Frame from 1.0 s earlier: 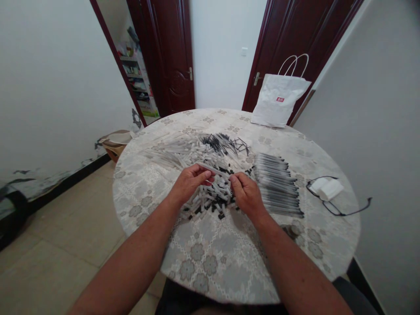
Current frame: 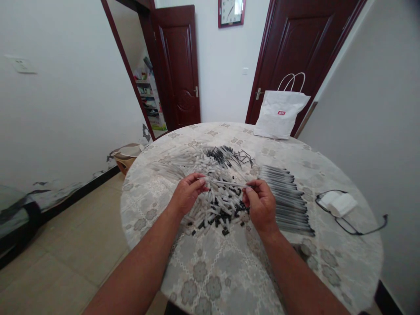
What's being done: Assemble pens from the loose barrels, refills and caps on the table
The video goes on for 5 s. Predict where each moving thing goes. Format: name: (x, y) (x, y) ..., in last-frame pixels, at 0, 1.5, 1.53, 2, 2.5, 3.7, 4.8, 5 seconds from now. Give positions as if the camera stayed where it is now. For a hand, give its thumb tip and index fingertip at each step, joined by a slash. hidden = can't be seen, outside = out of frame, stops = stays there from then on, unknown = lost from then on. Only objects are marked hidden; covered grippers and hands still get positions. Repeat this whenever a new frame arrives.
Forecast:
translucent gel pen: (228, 184) (224, 184) (224, 184) (219, 184) (214, 185) (284, 213) hidden hidden
left hand: (205, 181)/(205, 179) (201, 178)/(198, 177) (200, 177)/(198, 176) (200, 177)/(198, 176) (200, 176)/(199, 174) (216, 189)/(215, 188) (217, 201)/(219, 196) (223, 215)/(228, 198)
right hand: (247, 189)/(248, 186) (244, 190)/(245, 189) (243, 190)/(244, 189) (236, 195)/(237, 192) (227, 200)/(221, 194) (301, 217)/(298, 216) (248, 218)/(249, 212) (242, 216)/(242, 206)

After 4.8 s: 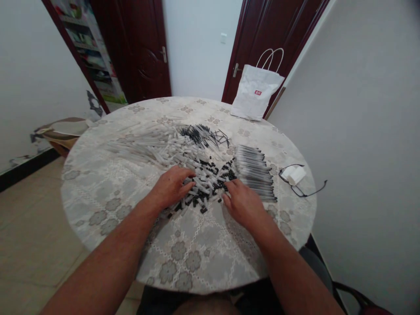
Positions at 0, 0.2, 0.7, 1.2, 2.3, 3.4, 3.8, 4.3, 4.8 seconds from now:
left hand: (194, 183)/(195, 178) (200, 196)/(205, 179) (199, 192)/(203, 175) (190, 178)/(194, 171) (186, 169)/(189, 168) (174, 155)/(176, 159) (174, 155)/(176, 162) stops
right hand: (225, 196)/(225, 190) (218, 195)/(219, 186) (208, 184)/(204, 178) (206, 170)/(202, 167) (211, 160)/(210, 160) (213, 163)/(211, 162) (213, 167)/(210, 168) (202, 149)/(203, 147) (198, 159)/(202, 159)

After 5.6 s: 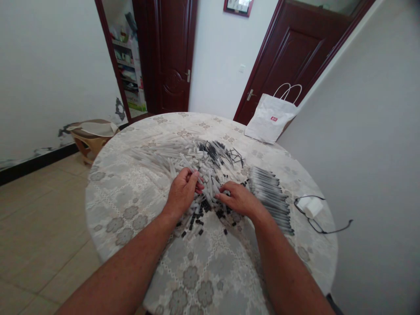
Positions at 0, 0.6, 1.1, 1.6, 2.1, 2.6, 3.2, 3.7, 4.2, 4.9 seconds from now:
translucent pen barrel: (190, 175) (189, 174) (190, 171) (192, 173) (194, 173) (211, 193) (198, 174) (201, 174) (207, 182) (211, 186)
thin black pen refill: hidden (216, 179) (226, 173) (227, 186) (227, 184) hidden hidden hidden hidden hidden
small pen tip: hidden hidden hidden hidden hidden hidden hidden (234, 224) (229, 194) (226, 194)
left hand: (199, 172)/(198, 179) (200, 173)/(199, 179) (200, 171)/(198, 175) (201, 172)/(197, 174) (206, 175)/(200, 176) (219, 200)/(217, 200) (195, 169)/(197, 174) (199, 171)/(199, 175) (213, 185)/(212, 183) (219, 191)/(218, 188)
right hand: (218, 195)/(219, 196) (222, 183)/(222, 185) (237, 178)/(233, 177) (248, 189)/(242, 193) (246, 190)/(239, 192) (220, 213)/(222, 216) (234, 206)/(230, 206) (239, 227)/(238, 228) (229, 199)/(227, 196) (227, 199)/(224, 194)

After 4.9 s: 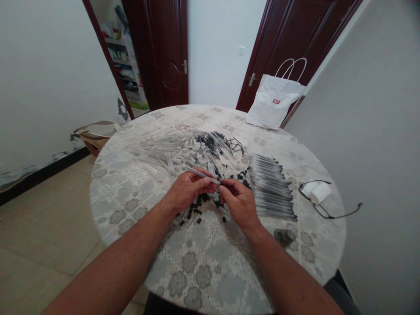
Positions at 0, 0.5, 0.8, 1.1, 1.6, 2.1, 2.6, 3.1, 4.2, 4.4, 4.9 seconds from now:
small black end cap: hidden hidden hidden hidden hidden hidden hidden hidden (177, 216) (176, 215) (178, 186)
left hand: (211, 180)/(212, 177) (213, 182)/(213, 179) (214, 183)/(213, 180) (214, 184)/(213, 181) (215, 184)/(213, 181) (214, 184)/(213, 181) (215, 185)/(213, 182) (197, 170)/(198, 172) (172, 230)/(175, 226) (172, 230)/(174, 229) (176, 185)/(179, 188)
right hand: (221, 187)/(219, 183) (223, 187)/(222, 184) (227, 187)/(222, 194) (225, 188)/(223, 195) (227, 186)/(224, 196) (227, 187)/(223, 196) (226, 187)/(222, 198) (223, 189)/(222, 191) (225, 189)/(224, 186) stops

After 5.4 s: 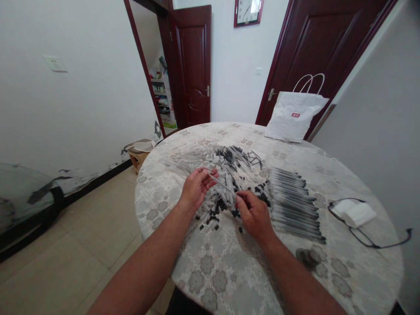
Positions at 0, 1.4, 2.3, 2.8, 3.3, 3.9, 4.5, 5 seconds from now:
translucent pen barrel: (221, 184) (223, 187) (294, 215) hidden hidden hidden hidden hidden
translucent pen barrel: hidden hidden hidden hidden (214, 184) (204, 177) (205, 175) (194, 170)
thin black pen refill: hidden hidden hidden hidden hidden hidden (234, 188) (225, 183)
left hand: (209, 171)/(207, 171) (213, 175)/(213, 174) (210, 175)/(213, 181) (213, 178)/(215, 184) (218, 182)/(219, 186) (214, 175)/(215, 180) (213, 174)/(212, 176) (201, 169)/(203, 174)
right hand: (238, 199)/(235, 197) (237, 200)/(236, 202) (318, 223)/(314, 221) (280, 209)/(277, 207) (249, 202)/(252, 204) (232, 189)/(231, 187) (243, 194)/(244, 195) (236, 194)/(235, 196)

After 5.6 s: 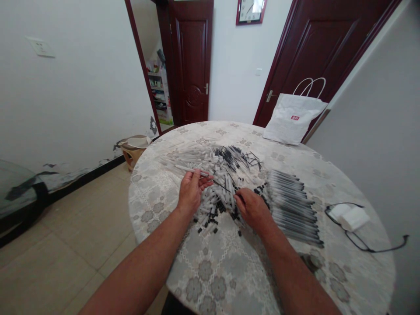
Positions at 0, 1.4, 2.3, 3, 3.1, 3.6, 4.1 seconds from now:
translucent pen barrel: (192, 171) (214, 183) (209, 176) (217, 184) stops
small pen tip: hidden hidden (242, 207) (232, 191) stops
left hand: (200, 169)/(201, 174) (216, 181)/(218, 183) (211, 175)/(212, 176) (221, 185)/(221, 183) (221, 185)/(221, 183) (223, 187)/(223, 184) (224, 188)/(224, 186)
right hand: (237, 197)/(235, 200) (239, 193)/(239, 196) (245, 208)/(243, 210) (233, 194)/(234, 191) stops

